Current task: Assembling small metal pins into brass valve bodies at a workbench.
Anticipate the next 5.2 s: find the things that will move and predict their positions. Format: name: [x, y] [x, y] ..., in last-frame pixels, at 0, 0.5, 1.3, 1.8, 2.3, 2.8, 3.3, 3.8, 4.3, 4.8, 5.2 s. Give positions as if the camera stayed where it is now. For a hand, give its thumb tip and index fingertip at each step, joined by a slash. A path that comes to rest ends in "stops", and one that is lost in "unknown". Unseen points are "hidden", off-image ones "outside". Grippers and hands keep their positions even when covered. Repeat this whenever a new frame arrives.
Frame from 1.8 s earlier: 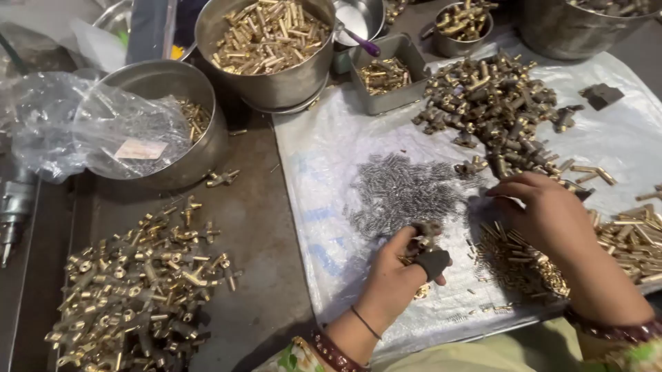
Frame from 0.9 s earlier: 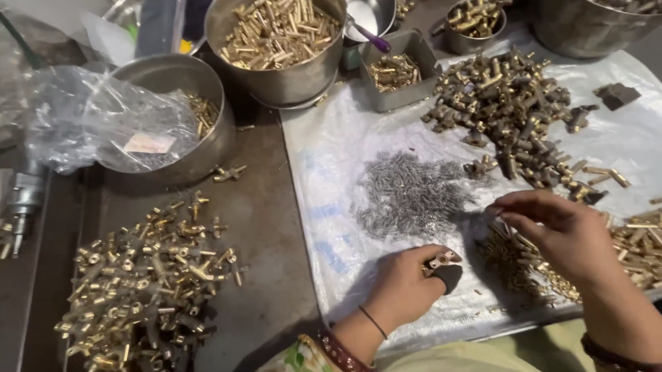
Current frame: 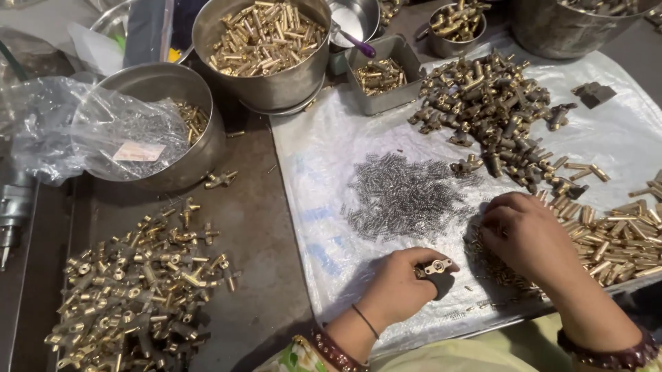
handful of brass valve bodies: [432, 269] [433, 266] [426, 284] [413, 272] [415, 272] [415, 278] [419, 282] [424, 286] [438, 311] [428, 289] [425, 284]
left hand: [447, 282]/[457, 268] [438, 282]/[447, 261] [440, 263]/[452, 270] [414, 230]/[438, 253] [413, 225]/[437, 252] [417, 233]/[433, 245] [427, 245]/[438, 253] [431, 253]/[444, 260] [449, 254]/[476, 263] [439, 262]/[455, 265] [429, 258]/[434, 252]
right hand: [485, 230]/[488, 215] [463, 253]/[455, 249] [466, 263]/[452, 251] [471, 258]/[466, 241] [461, 254]/[457, 239] [441, 264]/[437, 248] [455, 277]/[447, 264] [462, 264]/[451, 244] [458, 276]/[446, 282] [463, 265]/[460, 250] [482, 257]/[473, 242]

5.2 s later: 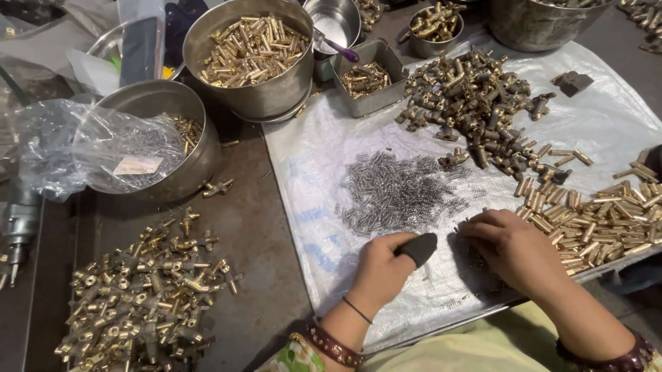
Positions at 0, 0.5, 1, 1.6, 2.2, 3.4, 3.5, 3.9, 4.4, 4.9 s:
handful of brass valve bodies: [417, 275] [413, 269] [414, 271] [430, 299] [415, 272] [414, 267] [415, 268] [418, 277] hidden hidden
left hand: [420, 251]/[425, 244] [413, 229]/[433, 248] [421, 235]/[438, 249] [435, 248]/[461, 256] [422, 245]/[437, 249] [412, 230]/[426, 239] [413, 233]/[426, 241] [424, 246]/[434, 256] [171, 260]/[142, 244] [444, 260]/[447, 238]
right hand: [472, 246]/[463, 233] [456, 254]/[449, 240] [452, 247]/[447, 229] [456, 265]/[444, 271] [482, 222]/[473, 209] [438, 261]/[438, 245] [438, 264]/[438, 246] [443, 271]/[444, 260] [560, 190]/[569, 166] [505, 172]/[500, 157]

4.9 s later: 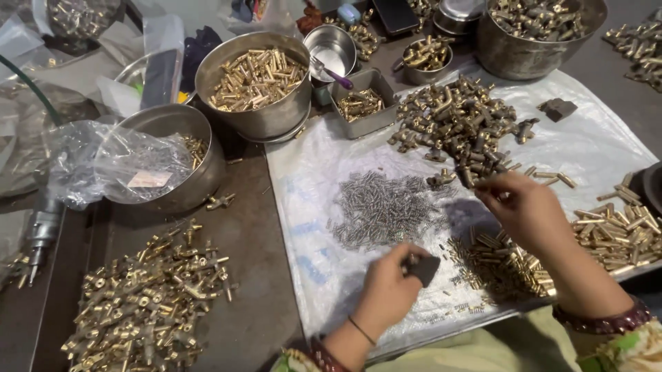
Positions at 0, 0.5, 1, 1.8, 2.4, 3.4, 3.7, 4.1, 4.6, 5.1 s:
handful of brass valve bodies: [411, 262] [404, 259] [405, 271] [414, 278] [413, 297] [398, 270] [400, 280] [405, 284] [398, 240] [391, 254]
left hand: [422, 273]/[426, 252] [416, 268]/[421, 249] [409, 282]/[418, 261] [409, 299]/[423, 279] [418, 277]/[426, 285] [391, 238]/[409, 276] [392, 246]/[404, 271] [405, 250]/[416, 279] [401, 268]/[400, 237] [397, 265]/[399, 240]
right hand: [481, 192]/[477, 177] [455, 221]/[458, 210] [425, 279]/[415, 265] [455, 248]/[448, 237] [435, 283]/[428, 260] [446, 249]/[442, 236] [415, 275]/[411, 263] [431, 260]/[425, 250] [435, 217]/[432, 199] [438, 243]/[442, 232]

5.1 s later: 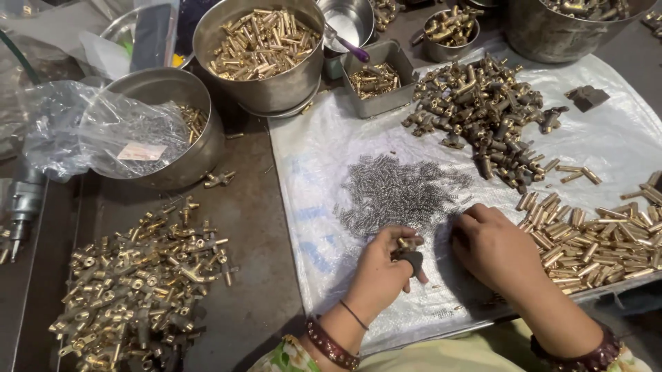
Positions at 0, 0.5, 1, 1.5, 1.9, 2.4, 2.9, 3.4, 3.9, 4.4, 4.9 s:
handful of brass valve bodies: [404, 248] [425, 265] [415, 256] [422, 262] [427, 268] [414, 274] [409, 270] [411, 277] [404, 285] [404, 282] [402, 258]
left hand: [410, 260]/[413, 234] [421, 280]/[431, 255] [417, 272]/[420, 257] [420, 286]/[432, 265] [420, 289]/[432, 271] [426, 258]/[434, 273] [410, 231]/[425, 267] [411, 240]/[422, 265] [417, 243]/[412, 276] [414, 258]/[425, 264] [426, 264]/[427, 248]
right hand: [455, 238]/[460, 226] [443, 269]/[441, 255] [517, 204]/[532, 193] [492, 222]/[485, 202] [454, 255]/[445, 241] [456, 268]/[452, 246] [447, 262]/[441, 246] [434, 274]/[430, 260] [524, 178]/[541, 160] [534, 186]/[544, 176] [473, 217]/[468, 193]

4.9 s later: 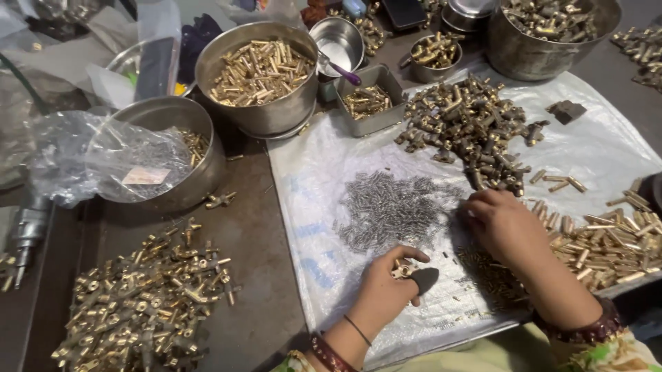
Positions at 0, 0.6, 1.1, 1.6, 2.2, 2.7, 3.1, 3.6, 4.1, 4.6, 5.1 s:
handful of brass valve bodies: [401, 270] [412, 277] [417, 279] [406, 262] [414, 272] [415, 274] [420, 281] [417, 305] [405, 293] [401, 285] [404, 291]
left hand: [425, 275]/[426, 259] [424, 286]/[418, 269] [423, 293]/[423, 264] [414, 277]/[421, 260] [421, 289]/[431, 272] [422, 288]/[429, 267] [424, 296]/[430, 280] [431, 300]/[443, 287] [412, 259]/[426, 265] [398, 247]/[411, 267] [408, 254]/[419, 268]
right hand: [468, 227]/[462, 204] [429, 280]/[422, 270] [444, 288]/[431, 273] [459, 256]/[446, 226] [522, 208]/[531, 202] [448, 267]/[439, 258] [442, 272]/[432, 265] [447, 278]/[436, 269] [458, 305]/[455, 289] [428, 270]/[423, 258] [424, 278]/[426, 267]

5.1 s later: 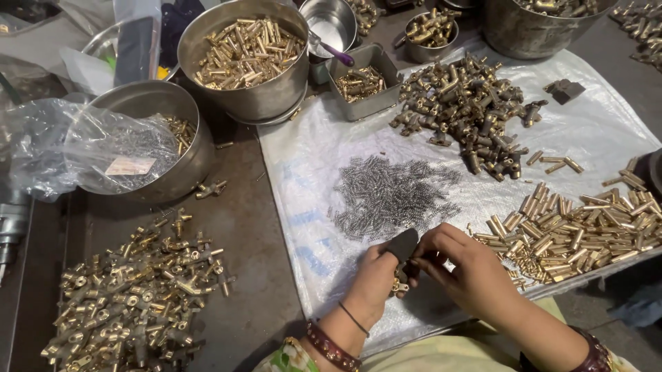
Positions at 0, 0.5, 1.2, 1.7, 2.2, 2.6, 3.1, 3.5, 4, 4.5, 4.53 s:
handful of brass valve bodies: [401, 278] [410, 289] [403, 245] [403, 245] [408, 254] [412, 255] [394, 245] [416, 262] stops
left hand: [405, 241]/[416, 255] [432, 261]/[441, 263] [417, 256]/[413, 233] [422, 251]/[421, 240] [418, 262]/[418, 237] [415, 268]/[422, 239] [410, 249]/[413, 235] [435, 270]/[437, 259] [421, 281]/[432, 254] stops
right hand: [421, 265]/[423, 254] [514, 175]/[515, 160] [445, 215]/[443, 199] [437, 227]/[433, 214] [443, 249]/[432, 236] [442, 257]/[432, 245] [499, 229]/[501, 215] [485, 224]/[480, 204] [448, 256]/[436, 241] [451, 249]/[441, 233] [450, 251]/[439, 235]

